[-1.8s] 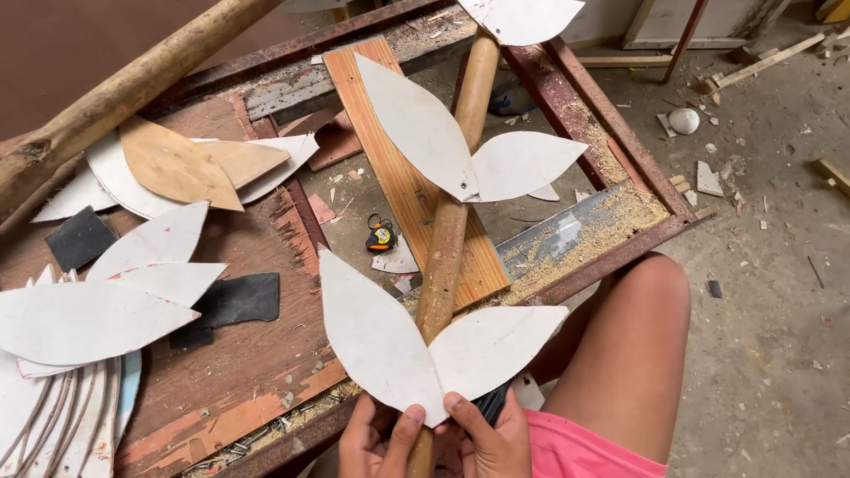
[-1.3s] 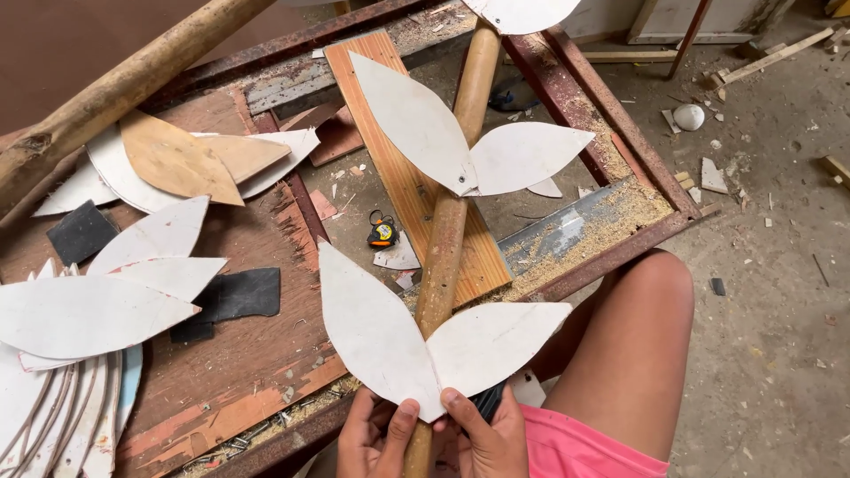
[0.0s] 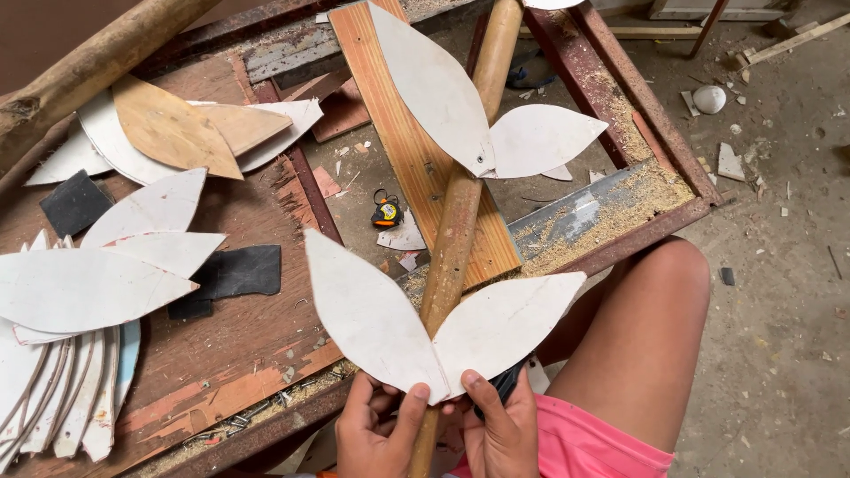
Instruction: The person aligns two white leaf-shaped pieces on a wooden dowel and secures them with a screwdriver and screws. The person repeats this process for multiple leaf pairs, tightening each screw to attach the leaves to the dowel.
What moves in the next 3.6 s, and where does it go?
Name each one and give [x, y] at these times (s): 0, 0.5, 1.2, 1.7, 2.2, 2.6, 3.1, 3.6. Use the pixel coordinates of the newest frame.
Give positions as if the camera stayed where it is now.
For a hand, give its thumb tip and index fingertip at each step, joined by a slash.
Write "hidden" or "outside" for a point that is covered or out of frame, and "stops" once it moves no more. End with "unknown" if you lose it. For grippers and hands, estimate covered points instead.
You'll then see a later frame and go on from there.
plain white leaf piece: [371, 316] [374, 316] [371, 312] [365, 309] [362, 313] [365, 319] outside outside
black-handled screwdriver: [502, 385] [501, 384] [491, 389] [471, 415] [473, 413] [473, 412] [471, 406] [471, 403]
left hand: [419, 395]/[404, 377] [413, 392]/[402, 393] [413, 388]/[392, 368] [410, 385]/[408, 380] [412, 390]/[409, 377] [402, 395]/[401, 385] outside outside
right hand: [473, 377]/[489, 336] [471, 379]/[484, 340] [468, 379]/[477, 347] [470, 387]/[465, 366] [471, 385]/[468, 363] [470, 382]/[469, 356] [468, 378]/[471, 346] [468, 375]/[468, 346]

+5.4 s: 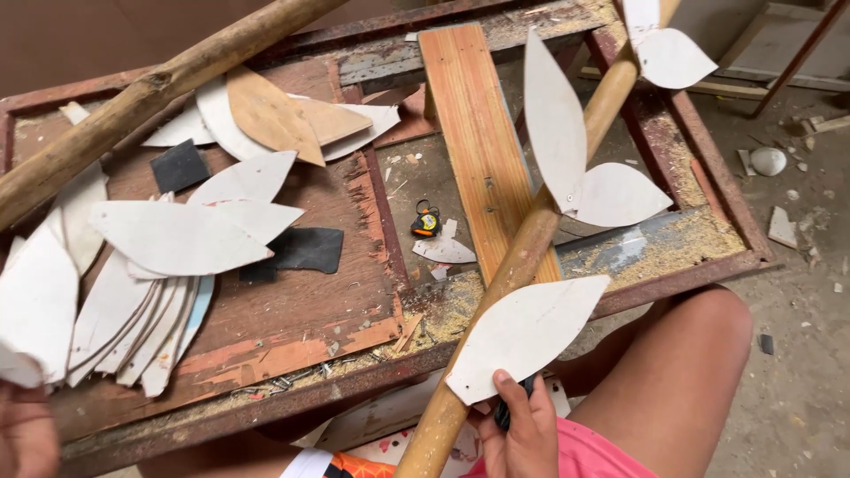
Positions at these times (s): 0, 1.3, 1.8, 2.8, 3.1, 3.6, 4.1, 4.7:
white leaf piece with a small hole: [527, 333] [500, 296] [523, 284] [536, 271] stops
white leaf piece with a yellow spot: [16, 364] [324, 276] [330, 260] [360, 263] [360, 259] stops
black-handled screwdriver: [506, 409] [463, 378] [490, 353] [628, 365] [600, 269] [513, 255] [526, 249] [526, 249]
left hand: [5, 366]/[36, 357] [362, 333]/[356, 315] [389, 290]/[373, 280] [400, 302]/[385, 283] [400, 299]/[386, 282] [395, 297]/[383, 280] [396, 299]/[385, 284] [406, 304]/[392, 283]
right hand: [505, 378]/[504, 356] [456, 351]/[441, 345] [484, 322]/[465, 328] [626, 393]/[637, 401] [595, 290]/[601, 279] [475, 289]/[489, 233] [460, 340]/[465, 333] [542, 278]/[574, 301]

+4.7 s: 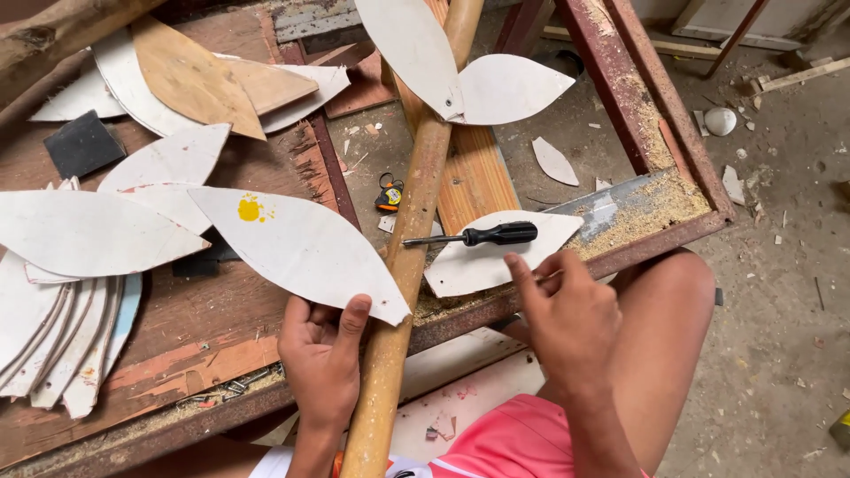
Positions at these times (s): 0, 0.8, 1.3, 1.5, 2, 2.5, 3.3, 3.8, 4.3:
white leaf piece with a small hole: [498, 254] [568, 242] [550, 245] [470, 248] [465, 248] [465, 249] [466, 248] [465, 247] [440, 223]
white leaf piece with a yellow spot: [304, 250] [439, 189] [286, 206] [288, 210] [333, 208] [331, 207] [332, 208] [337, 207] [291, 212]
left hand: [363, 301]/[347, 277] [451, 272]/[428, 266] [360, 261]/[343, 236] [361, 276]/[349, 253] [371, 281]/[374, 279] [373, 283]/[372, 271] [381, 294]/[374, 273] [381, 294]/[374, 269] [361, 284]/[344, 260]
right hand: [510, 261]/[543, 283] [640, 229]/[644, 223] [658, 213]/[635, 202] [563, 197]/[552, 196] [559, 199]/[550, 194] [553, 200]/[546, 196] [553, 199]/[544, 195] [552, 198]/[539, 181] [541, 203]/[539, 172]

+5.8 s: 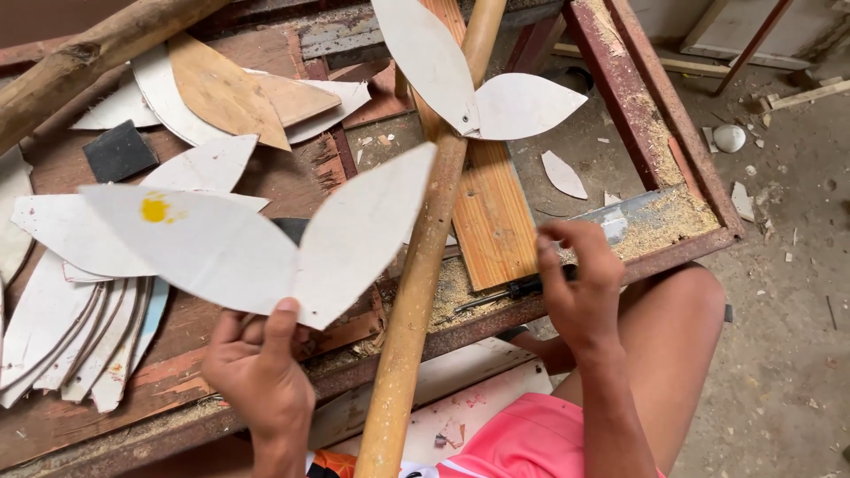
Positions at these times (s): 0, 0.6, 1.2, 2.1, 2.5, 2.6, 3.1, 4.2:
white leaf piece with a small hole: [359, 235] [330, 249] [321, 247] [328, 320] [331, 380] [331, 396] [333, 441] [426, 292]
white leaf piece with a yellow spot: [202, 248] [170, 261] [160, 271] [167, 340] [182, 371] [186, 379] [196, 399] [317, 191]
wooden dowel with attached white leaves: [446, 166] [446, 166] [446, 166] [446, 166] [446, 166] [432, 163] [398, 154] [350, 111]
left hand: [289, 305]/[262, 283] [263, 319]/[239, 306] [259, 320]/[239, 310] [220, 415]/[205, 378] unknown
right hand: [542, 245]/[544, 233] [475, 298]/[464, 287] [465, 301]/[460, 289] [446, 306]/[459, 298] [484, 303]/[469, 308] [500, 316]/[473, 306] [454, 294]/[459, 293] [590, 251]/[582, 243]

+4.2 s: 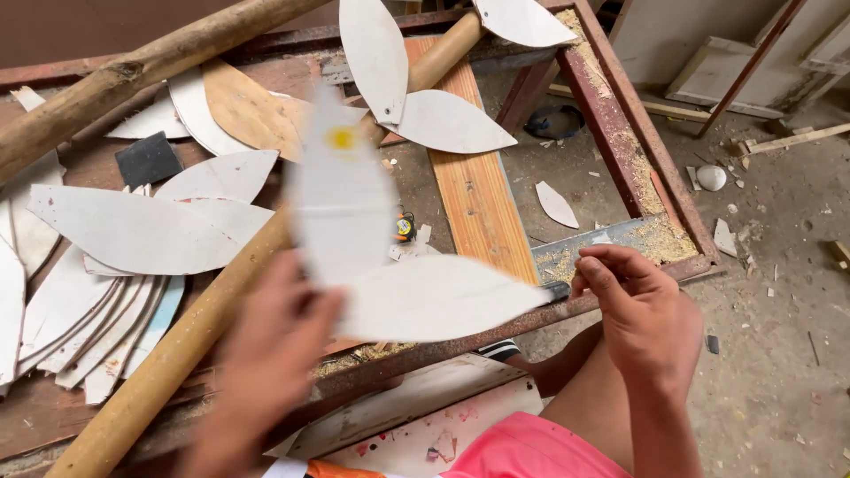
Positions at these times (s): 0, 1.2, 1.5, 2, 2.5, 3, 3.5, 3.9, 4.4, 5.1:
white leaf piece with a small hole: [436, 297] [527, 238] [527, 237] [534, 235] [533, 236] [531, 237] [538, 229] [540, 228] [541, 234] [547, 232]
white leaf piece with a yellow spot: [340, 202] [443, 205] [442, 208] stops
wooden dowel with attached white leaves: [372, 133] [347, 155] stops
left hand: [339, 305]/[339, 260] [464, 263]/[437, 249] [466, 263]/[440, 256] [469, 269]/[449, 269] [460, 270]/[447, 267] stops
right hand: [587, 264]/[580, 256] [488, 276]/[476, 269] [486, 279]/[475, 270] [478, 274]/[488, 273] [469, 272]/[491, 280] [491, 279]/[491, 278] [479, 275]/[490, 276] [480, 275]/[494, 275] [466, 276]/[497, 287] [464, 276]/[496, 278]

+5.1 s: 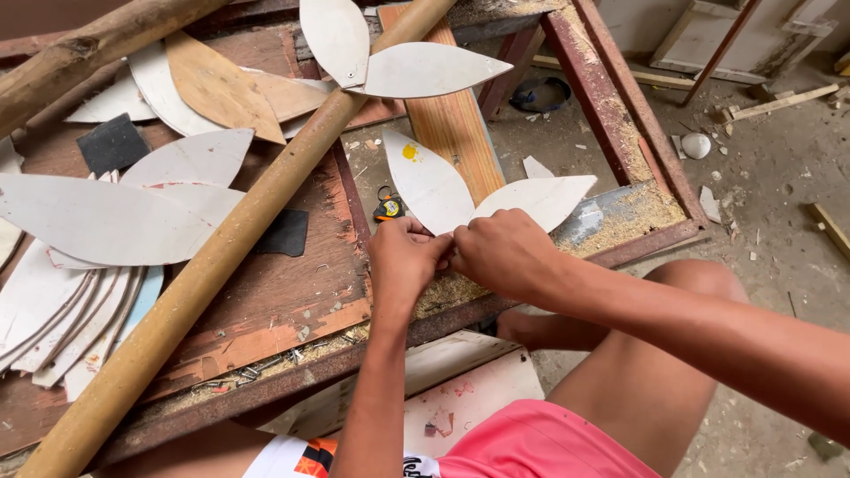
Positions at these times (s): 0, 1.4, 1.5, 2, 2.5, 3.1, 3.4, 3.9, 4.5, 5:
white leaf piece with a small hole: [534, 202] [539, 200] [533, 200] [527, 207] [535, 204] [518, 196] [520, 204] [513, 205] [523, 211] [520, 201]
white leaf piece with a yellow spot: [429, 185] [431, 188] [429, 187] [430, 191] [432, 185] [393, 191] [380, 194] [405, 176] [407, 182] [396, 197]
left hand: [446, 244]/[435, 244] [447, 243]/[434, 242] [448, 245]/[434, 245] [456, 244]/[427, 231] [462, 259]/[419, 217] [454, 260]/[444, 251] [445, 259]/[433, 247] [453, 263]/[440, 239] stops
right hand: [450, 251]/[483, 252] [470, 254]/[474, 246] [463, 255]/[480, 248] [469, 251]/[486, 263] [467, 264]/[489, 257] [471, 254]/[492, 255] [476, 258]/[481, 254] [473, 268]/[471, 256] [466, 258]/[476, 258] [467, 249]/[481, 258]

